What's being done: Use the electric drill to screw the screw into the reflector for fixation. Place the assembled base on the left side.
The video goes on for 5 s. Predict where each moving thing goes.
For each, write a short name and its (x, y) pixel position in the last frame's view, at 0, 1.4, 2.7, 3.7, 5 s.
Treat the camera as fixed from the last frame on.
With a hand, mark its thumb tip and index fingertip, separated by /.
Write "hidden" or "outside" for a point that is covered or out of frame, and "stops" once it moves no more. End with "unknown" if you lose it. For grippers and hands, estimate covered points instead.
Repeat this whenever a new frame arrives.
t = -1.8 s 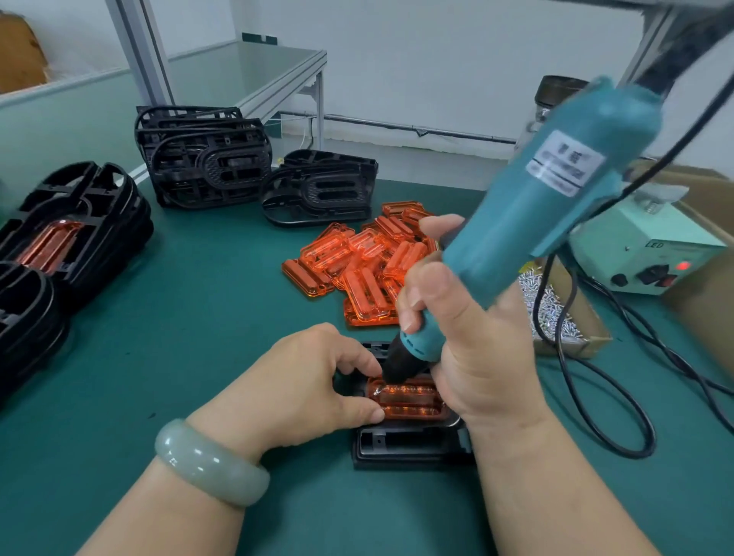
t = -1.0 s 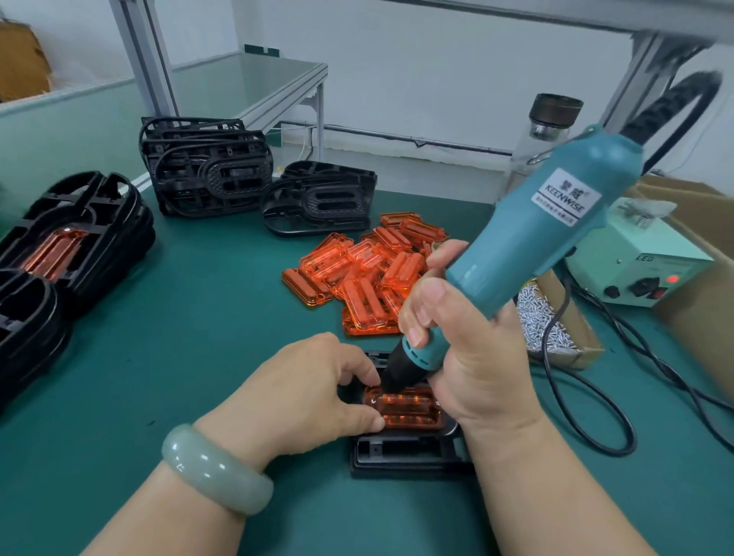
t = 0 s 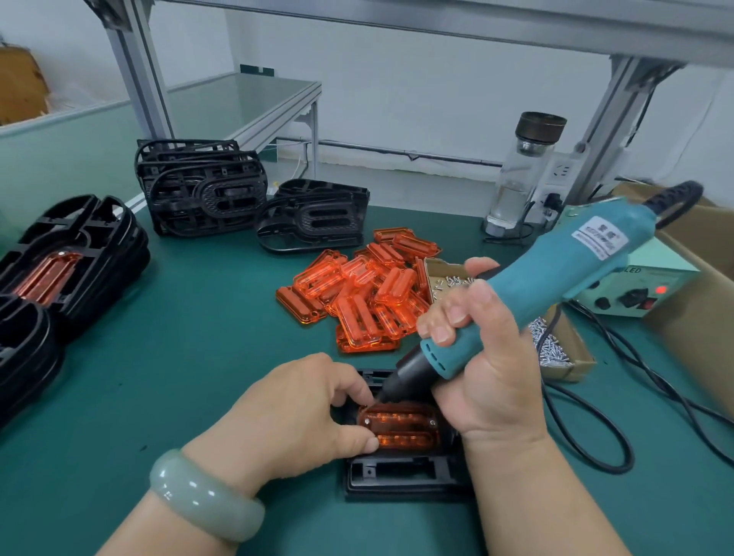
teal electric screwdriver: (522, 292) (574, 318) (548, 320) (548, 319) (531, 306)
black base with orange reflector: (405, 438) (425, 437) (91, 234) (71, 241) (62, 255)
left hand: (383, 443)/(373, 409) (455, 458)/(459, 368) (155, 242)/(103, 201) (134, 246)/(69, 217) (288, 253)/(293, 239)
right hand: (450, 282)/(458, 262) (572, 279)/(558, 281) (567, 281)/(545, 278) (563, 283)/(539, 279) (548, 288)/(520, 276)

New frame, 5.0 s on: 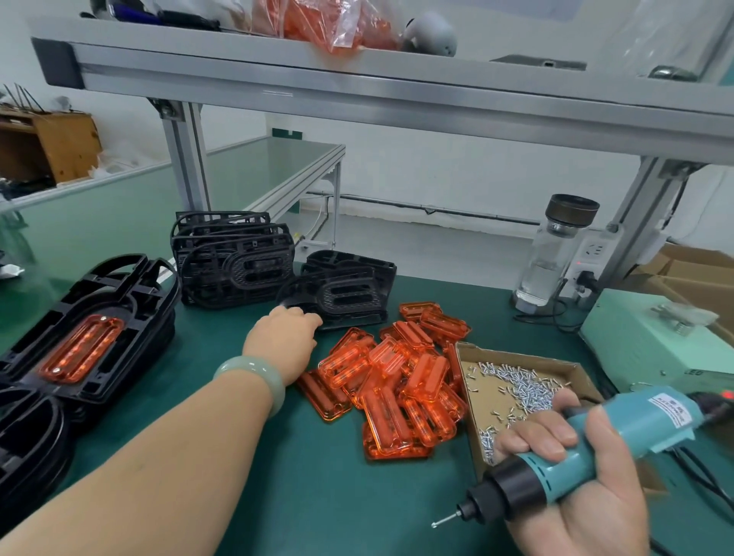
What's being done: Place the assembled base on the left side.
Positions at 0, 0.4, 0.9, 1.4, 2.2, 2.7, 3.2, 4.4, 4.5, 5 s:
teal electric screwdriver: (596, 445) (607, 450) (625, 465) (626, 471) (620, 460) (620, 456) (620, 457) (607, 456) stops
black plastic base: (336, 296) (320, 302) (238, 382) (249, 451) (286, 496) (382, 541) (388, 554) stops
orange reflector: hidden hidden hidden hidden hidden hidden (413, 365) (415, 456) (415, 460) (414, 467)
left hand: (311, 330)/(317, 314) (285, 325)/(292, 320) (255, 409)/(264, 406) (283, 484)/(306, 508) (326, 535)/(311, 412) outside/(395, 430) (430, 363)/(418, 328) (394, 459)/(423, 487) (395, 462)/(423, 492) (391, 467)/(422, 492)
right hand: (623, 438)/(575, 397) (636, 439)/(580, 394) (655, 442)/(600, 407) (665, 456)/(601, 409) (614, 412)/(598, 414) (620, 409)/(603, 410) (615, 405)/(599, 407) (602, 405)/(585, 405) stops

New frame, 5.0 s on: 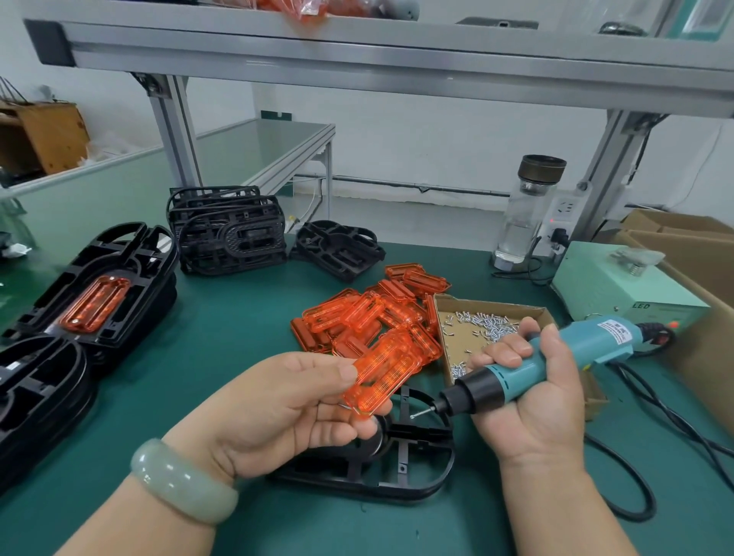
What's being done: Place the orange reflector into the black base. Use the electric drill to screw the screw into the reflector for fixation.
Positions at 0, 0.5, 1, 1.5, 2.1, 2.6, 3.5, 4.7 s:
teal electric screwdriver: (546, 363) (543, 363) (544, 363) (543, 363) (545, 365) (543, 365) (544, 365) (579, 362)
orange reflector: (382, 371) (352, 370) (330, 366) (360, 377) (338, 397) (332, 427) (332, 437) (370, 463)
left hand: (362, 370)/(389, 391) (338, 349)/(346, 353) (348, 379)/(348, 329) (363, 384)/(355, 355) (340, 374)/(346, 374) (345, 396)/(346, 407) (331, 429)/(344, 422) (371, 421)/(375, 422)
right hand: (543, 322)/(530, 323) (540, 322)/(528, 325) (542, 323)/(528, 325) (541, 323)/(527, 325) (544, 323)/(531, 326) (540, 323)/(528, 325) (541, 321)/(529, 326) (565, 316)/(558, 329)

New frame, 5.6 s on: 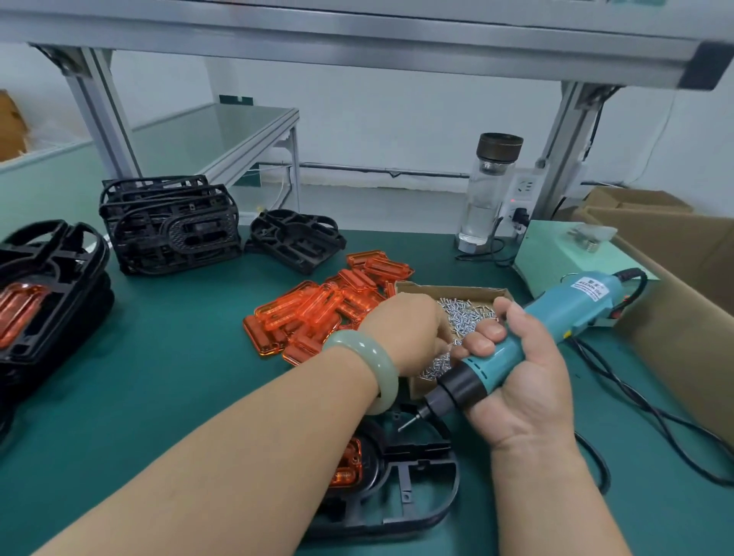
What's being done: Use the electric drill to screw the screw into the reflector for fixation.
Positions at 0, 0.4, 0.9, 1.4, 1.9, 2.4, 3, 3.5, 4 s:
teal electric screwdriver: (525, 344) (518, 342) (514, 342) (510, 354) stops
small silver screw: hidden hidden hidden (325, 368) (344, 387) (342, 391) (347, 395) (348, 394) (355, 398)
left hand: (449, 338)/(451, 340) (443, 325)/(455, 318) (372, 290)/(372, 283) (317, 374)/(326, 363) (336, 390)/(356, 390) (343, 400)/(363, 400) (347, 389)/(361, 390) (343, 388)/(357, 383) (352, 400)/(355, 404)
right hand: (500, 302)/(501, 303) (496, 302)/(496, 303) (499, 303)/(496, 304) (504, 307)/(498, 313) (523, 306)/(506, 311) (515, 306)/(504, 312) (509, 305)/(503, 319) (501, 308)/(498, 313) (510, 309)/(504, 308)

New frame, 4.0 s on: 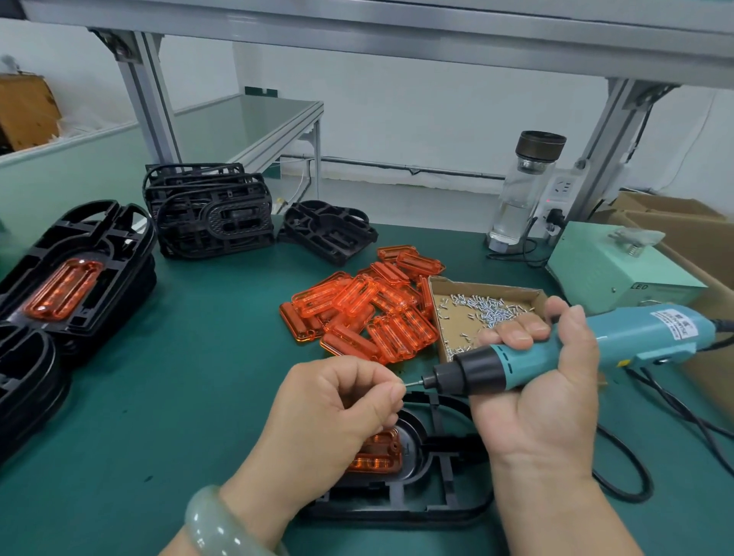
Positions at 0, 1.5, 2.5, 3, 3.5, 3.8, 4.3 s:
teal electric screwdriver: (568, 353) (571, 320) (525, 284) (537, 292) (505, 276) (499, 278) (505, 280)
orange reflector: (370, 452) (387, 451) (389, 450) stops
small silver screw: (401, 386) (412, 433) (408, 443) (409, 441) (407, 443) (404, 445) (404, 448)
left hand: (398, 388)/(403, 392) (387, 439)/(397, 427) (391, 439)/(398, 428) (398, 433)/(404, 425) (396, 433)/(400, 429) (398, 431)/(401, 422) (397, 430)/(398, 421)
right hand: (566, 306)/(557, 305) (513, 295)/(522, 302) (442, 301)/(446, 281) (453, 314)/(465, 300) (415, 316)/(424, 297) (406, 323)/(427, 311) (408, 327)/(426, 309)

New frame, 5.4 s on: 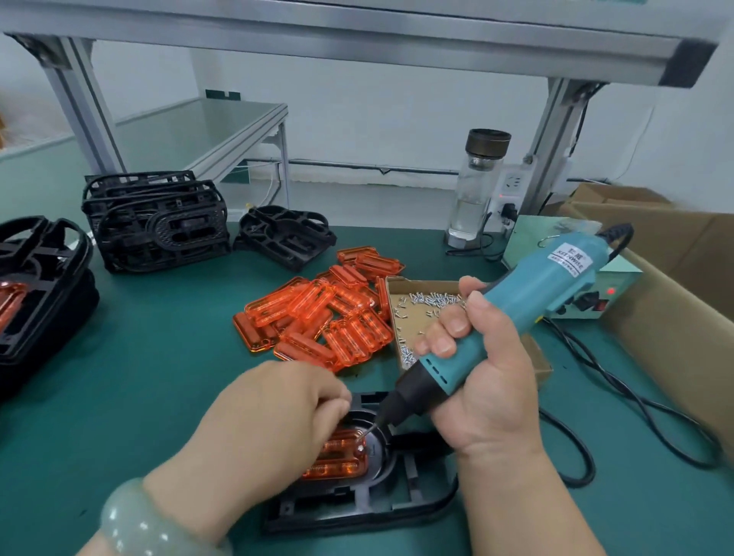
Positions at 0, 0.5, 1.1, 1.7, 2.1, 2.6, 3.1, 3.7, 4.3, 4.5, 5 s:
teal electric screwdriver: (499, 321) (508, 328) (513, 331) (513, 331) (511, 332) (505, 333) stops
small silver screw: hidden hidden hidden hidden hidden hidden (331, 371) (343, 385) (345, 386) (347, 387) (346, 393)
left hand: (351, 390)/(355, 392) (434, 329)/(444, 329) (438, 334)/(445, 336) (448, 309)/(443, 317) (439, 313)/(435, 316) (367, 310)/(368, 304) (328, 387)/(333, 365) (342, 395)/(357, 384) (343, 393)/(358, 391) (343, 392)/(356, 392) (337, 390)/(351, 386)
right hand: (462, 297)/(459, 282) (490, 296)/(485, 285) (493, 297)/(487, 286) (495, 296)/(489, 286) (492, 297)/(486, 287) (489, 298)/(485, 289) (490, 297)/(493, 301) (498, 298)/(496, 305) (495, 296)/(498, 305) (493, 300)/(498, 300) (482, 299)/(489, 294)

